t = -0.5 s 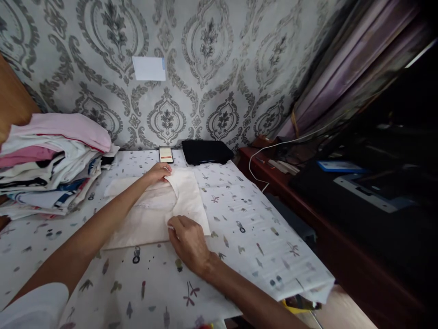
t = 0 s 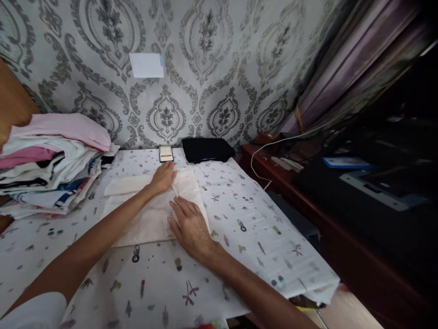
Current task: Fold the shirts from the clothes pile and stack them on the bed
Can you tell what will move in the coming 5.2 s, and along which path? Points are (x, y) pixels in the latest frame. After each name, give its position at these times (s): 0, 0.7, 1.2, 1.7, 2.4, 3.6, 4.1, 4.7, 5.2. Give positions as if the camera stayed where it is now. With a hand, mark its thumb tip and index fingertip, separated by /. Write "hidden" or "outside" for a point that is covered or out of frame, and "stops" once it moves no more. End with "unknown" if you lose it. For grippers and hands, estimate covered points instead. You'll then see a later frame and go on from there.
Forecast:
cream lace-trimmed shirt: (157, 210) (157, 210) (157, 210) (158, 207) (148, 207) stops
left hand: (175, 173)/(175, 166) (157, 163)/(160, 164) (164, 176)/(165, 175) (166, 176)/(166, 173) (170, 186)/(171, 176) (155, 194)/(157, 195) (165, 191)/(166, 189) (121, 189)/(119, 185) (160, 216)/(161, 215)
right hand: (168, 220)/(167, 208) (197, 204)/(198, 196) (196, 208)/(200, 207) (174, 231)/(173, 239) (197, 208)/(201, 195) (158, 183)/(151, 178) (155, 175)/(152, 175) (148, 185)/(145, 180) (160, 192)/(152, 189)

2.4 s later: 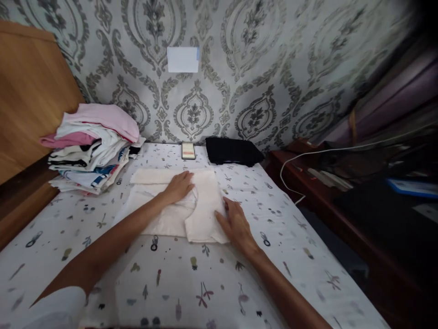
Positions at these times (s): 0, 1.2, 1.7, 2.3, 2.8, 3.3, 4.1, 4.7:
left hand: (191, 183)/(192, 174) (176, 189)/(177, 191) (185, 188)/(185, 186) (145, 180)/(142, 175) (179, 212)/(180, 211) (142, 210)/(145, 206) (149, 208)/(154, 197) (183, 171)/(181, 160)
right hand: (217, 211)/(223, 198) (178, 179)/(173, 173) (177, 170)/(173, 170) (169, 179)/(166, 174) (182, 188)/(173, 184) (180, 206)/(174, 200) (175, 214)/(171, 203) (215, 220)/(215, 205)

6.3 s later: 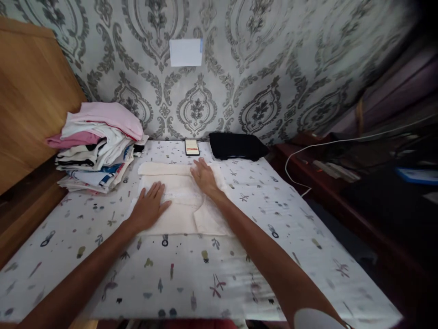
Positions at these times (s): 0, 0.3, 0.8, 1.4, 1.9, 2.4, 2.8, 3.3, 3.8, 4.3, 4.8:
cream lace-trimmed shirt: (181, 198) (181, 198) (199, 199) (230, 205) (199, 207) (194, 198) stops
left hand: (169, 201)/(164, 186) (191, 180)/(192, 175) (198, 172)/(199, 173) (225, 171)/(229, 173) (190, 159)/(197, 171) (179, 167)/(178, 165) (180, 169)/(178, 165) (215, 170)/(212, 166) (214, 166)/(214, 164) (205, 177)/(208, 168) (201, 164)/(200, 156)
right hand: (192, 170)/(195, 161) (223, 184)/(227, 179) (216, 184)/(213, 179) (248, 178)/(244, 172) (192, 187)/(188, 178) (170, 192)/(169, 181) (166, 223)/(162, 209) (179, 223)/(175, 209) (178, 224)/(175, 207) (178, 228)/(171, 212) (162, 263)/(153, 244)

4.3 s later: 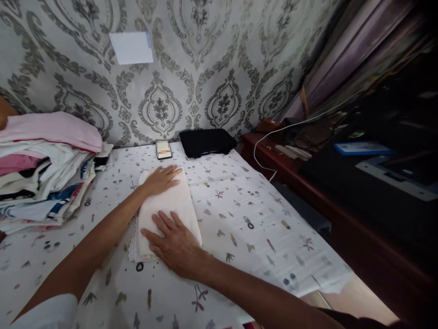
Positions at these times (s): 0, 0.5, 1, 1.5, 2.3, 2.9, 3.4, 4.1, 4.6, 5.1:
cream lace-trimmed shirt: (168, 206) (168, 206) (168, 206) (168, 206) (171, 208) (177, 222) (177, 222) (178, 219) (177, 223) (190, 207)
left hand: (178, 181)/(181, 170) (171, 168)/(171, 160) (184, 216)/(195, 202) (180, 170)/(184, 166) (145, 178)/(144, 175) (169, 203)/(169, 188) (148, 199)/(147, 190) (145, 189)/(145, 197) (140, 200)/(139, 211) (155, 203)/(154, 188)
right hand: (150, 247)/(142, 230) (130, 298)/(119, 277) (166, 271)/(158, 245) (165, 285)/(156, 246) (207, 204)/(215, 205) (188, 200)/(184, 189) (200, 194)/(200, 188) (211, 188)/(211, 189) (218, 198)/(218, 203) (232, 205)/(224, 199)

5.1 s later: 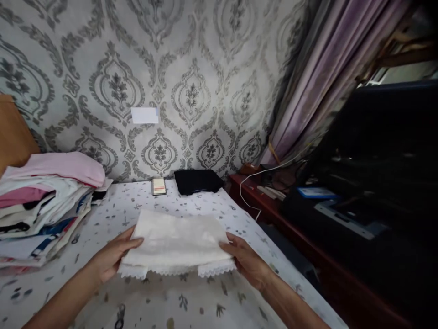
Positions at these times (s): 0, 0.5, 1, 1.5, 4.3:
cream lace-trimmed shirt: (179, 242) (201, 170) (201, 177) stops
light pink printed T-shirt: (63, 167) (63, 167) (63, 167) (63, 167) (171, 242)
left hand: (148, 237)/(148, 223) (186, 175)/(183, 169) (186, 182)/(182, 179) (174, 201)/(170, 196) (72, 215)/(74, 219)
right hand: (217, 241)/(211, 236) (221, 172)/(221, 172) (221, 179)/(223, 179) (193, 188)/(191, 183) unknown

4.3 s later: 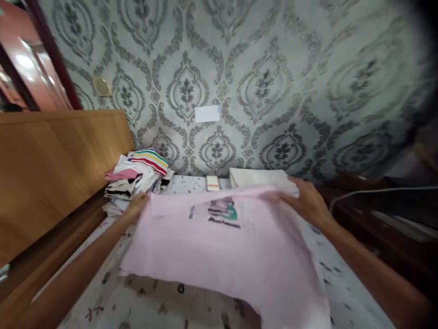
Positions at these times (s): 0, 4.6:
light pink printed T-shirt: (219, 242) (214, 264)
left hand: (149, 193)/(149, 197) (159, 203)/(160, 194)

